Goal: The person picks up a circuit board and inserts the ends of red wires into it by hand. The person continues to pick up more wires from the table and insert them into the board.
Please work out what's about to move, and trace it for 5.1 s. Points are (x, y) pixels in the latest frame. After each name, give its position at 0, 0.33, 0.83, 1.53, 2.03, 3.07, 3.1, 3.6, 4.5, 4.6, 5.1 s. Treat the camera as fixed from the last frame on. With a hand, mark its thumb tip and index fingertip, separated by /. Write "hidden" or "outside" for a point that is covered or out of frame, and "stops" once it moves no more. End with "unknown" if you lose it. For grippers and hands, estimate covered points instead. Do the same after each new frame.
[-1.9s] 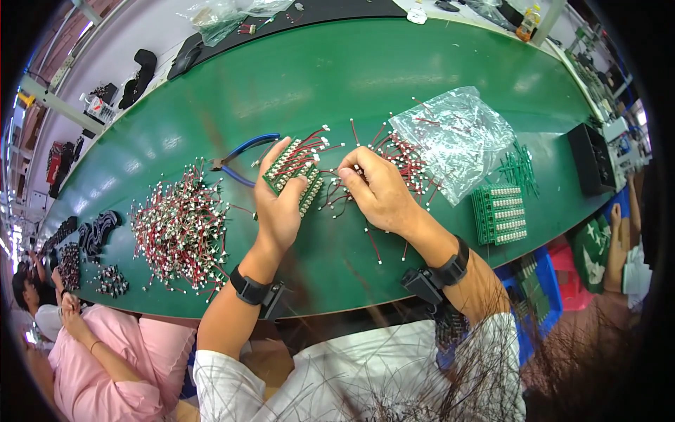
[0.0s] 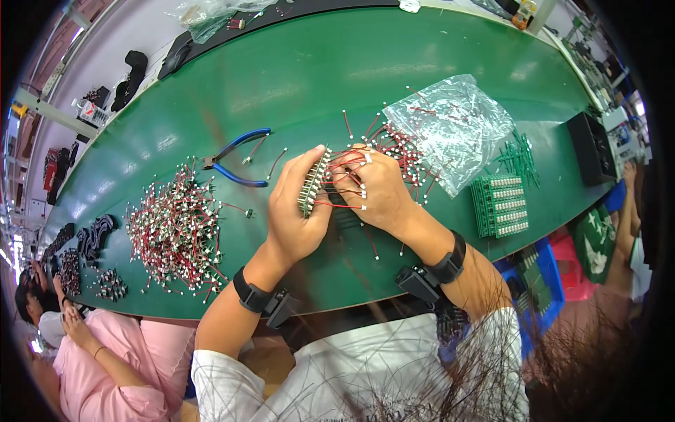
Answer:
green circuit board with white sockets: (315, 183) (312, 181) (312, 180) (310, 178) (284, 168) (309, 179) (309, 179) (314, 187) (315, 181) (316, 182) (276, 166)
left hand: (320, 193)/(321, 151) (320, 193)/(318, 152) (321, 188)/(314, 146) (319, 191)/(318, 151) (294, 172)/(278, 134) (317, 185)/(308, 143) (317, 187)/(309, 144) (323, 195)/(320, 148) (321, 198)/(318, 146) (321, 199)/(319, 147) (284, 170)/(270, 134)
right hand: (339, 175)/(339, 171) (335, 178)/(339, 170) (336, 175)/(339, 169) (335, 167)/(337, 162) (339, 166)/(334, 161) (335, 169)/(332, 165) (337, 166)/(334, 163) (338, 169)/(337, 165) (338, 181)/(337, 170) (338, 180)/(335, 171) (339, 176)/(341, 154)

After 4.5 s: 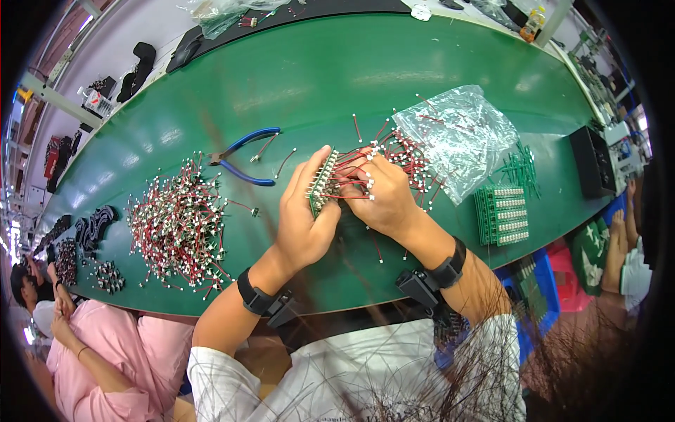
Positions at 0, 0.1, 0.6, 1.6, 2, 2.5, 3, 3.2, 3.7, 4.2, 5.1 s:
green circuit board with white sockets: (323, 183) (324, 184) (282, 166) (281, 166) (280, 165) (277, 165) (294, 170) (296, 172) (301, 173) (313, 179) (321, 179)
small bunch of red wires with white plugs: hidden hidden hidden (339, 196) (339, 196) (350, 160) (350, 173) (343, 180) (356, 178) (346, 169) (349, 180)
left hand: (327, 200)/(327, 149) (328, 201)/(328, 149) (291, 171)/(278, 134) (286, 174)/(270, 132) (286, 174)/(269, 131) (284, 169)/(266, 131) (300, 179)/(285, 136) (303, 178)/(288, 136) (309, 180)/(294, 138) (324, 194)/(310, 141) (326, 196)/(318, 145)
right hand: (344, 184)/(344, 173) (345, 183)/(343, 174) (346, 179)/(349, 157) (339, 196)/(335, 186) (349, 202)/(334, 180) (353, 163)/(353, 160) (354, 178)/(339, 177) (352, 190)/(329, 181) (335, 186)/(332, 181) (340, 171)/(340, 161) (339, 183)/(342, 170)

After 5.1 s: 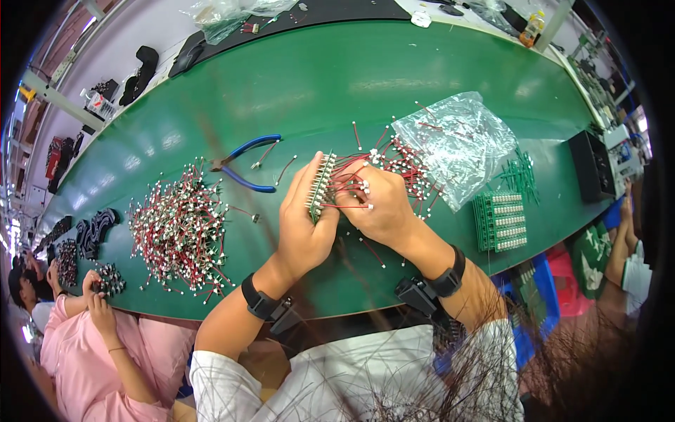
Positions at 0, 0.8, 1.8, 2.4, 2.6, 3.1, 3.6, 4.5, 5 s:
green circuit board with white sockets: (321, 187) (324, 183) (300, 174) (291, 170) (290, 171) (313, 179) (316, 181) stops
left hand: (326, 203)/(319, 153) (325, 202)/(323, 153) (312, 186)/(300, 145) (307, 184)/(292, 144) (306, 183)/(290, 144) (319, 196)/(309, 148) (325, 199)/(318, 150) stops
right hand: (339, 190)/(341, 178) (342, 179)/(346, 175) (338, 188)/(334, 186) (333, 185)/(329, 187) (334, 185)/(331, 188) (343, 181)/(345, 174) stops

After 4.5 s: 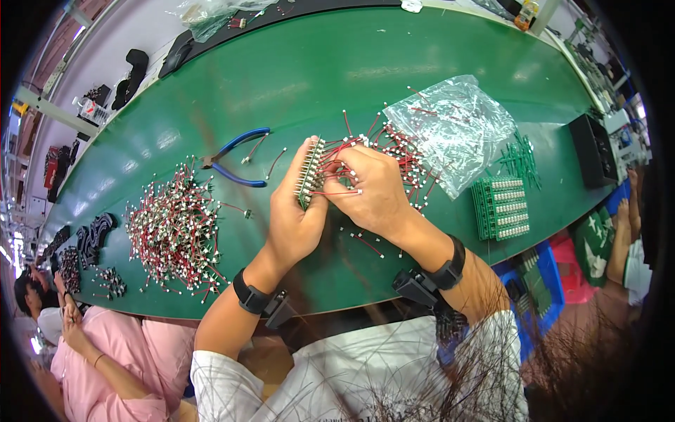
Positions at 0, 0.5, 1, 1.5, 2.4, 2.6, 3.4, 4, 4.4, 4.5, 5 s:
green circuit board with white sockets: (310, 172) (310, 171) (309, 172) (270, 164) (305, 167) (308, 169) (308, 169) (288, 161) (276, 156) (278, 156) (306, 167)
small bunch of red wires with white plugs: (340, 174) (338, 172) (338, 173) (353, 164) (337, 172) (338, 175) (341, 174) (339, 166) (330, 176) (332, 172) (339, 176)
left hand: (317, 191)/(308, 139) (316, 190)/(309, 139) (314, 191)/(310, 140) (287, 172)/(275, 134) (319, 182)/(304, 137) (321, 187)/(304, 137) (316, 189)/(302, 135) (303, 173)/(285, 131) (289, 169)/(273, 133) (292, 168)/(274, 131) (318, 183)/(304, 136)
right hand: (328, 176)/(332, 165) (328, 175)/(331, 164) (329, 174)/(333, 168) (335, 169)/(339, 157) (327, 176)/(331, 173) (326, 176)/(329, 172) (328, 177)/(335, 175) (338, 168)/(329, 162) (337, 174)/(319, 167) (335, 175)/(321, 172) (323, 178)/(329, 172)

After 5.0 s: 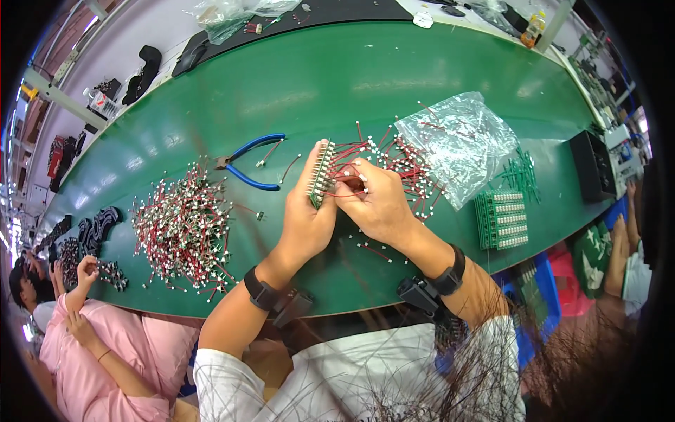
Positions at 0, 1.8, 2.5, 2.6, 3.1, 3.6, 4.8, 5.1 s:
green circuit board with white sockets: (321, 173) (324, 176) (325, 173) (317, 171) (302, 163) (316, 170) stops
left hand: (331, 189)/(320, 143) (334, 193)/(325, 142) (331, 194)/(326, 140) (326, 188)/(316, 139) (320, 177)/(301, 132) (332, 187)/(316, 139) stops
right hand: (337, 185)/(344, 179) (338, 189)/(344, 184) (336, 185)/(346, 181) (339, 180)/(343, 173) (341, 186)/(339, 183) (333, 190)/(334, 184) (331, 192)/(336, 194) (332, 193)/(334, 190)

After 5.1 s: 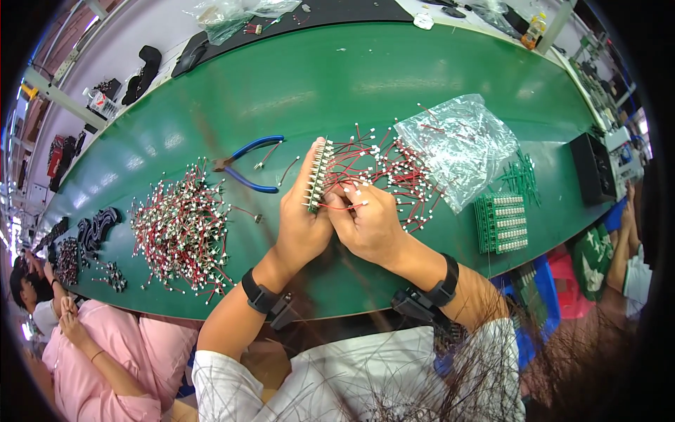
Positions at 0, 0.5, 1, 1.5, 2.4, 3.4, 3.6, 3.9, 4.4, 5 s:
green circuit board with white sockets: (319, 175) (320, 175) (326, 175) (279, 156) (281, 154) (286, 160) (293, 162) (295, 163) (309, 169) (317, 174)
small bunch of red wires with white plugs: hidden hidden hidden hidden (355, 189) (392, 142) (377, 160) (359, 177) (334, 186) (332, 196)
left hand: (333, 193)/(316, 142) (330, 196)/(317, 143) (331, 196)/(323, 144) (296, 166)/(291, 148) (295, 164)/(281, 136) (301, 172)/(293, 144) (309, 173)/(299, 143) (311, 176)/(300, 144) (321, 183)/(310, 147) (325, 191)/(311, 144)
right hand: (330, 197)/(332, 194) (331, 197)/(331, 192) (332, 195)/(333, 193) (362, 179)/(354, 173) (368, 182)/(367, 177) (388, 141)/(372, 141) (369, 160)/(358, 161) (356, 178)/(341, 179) (335, 197)/(332, 191) (337, 200)/(340, 197)

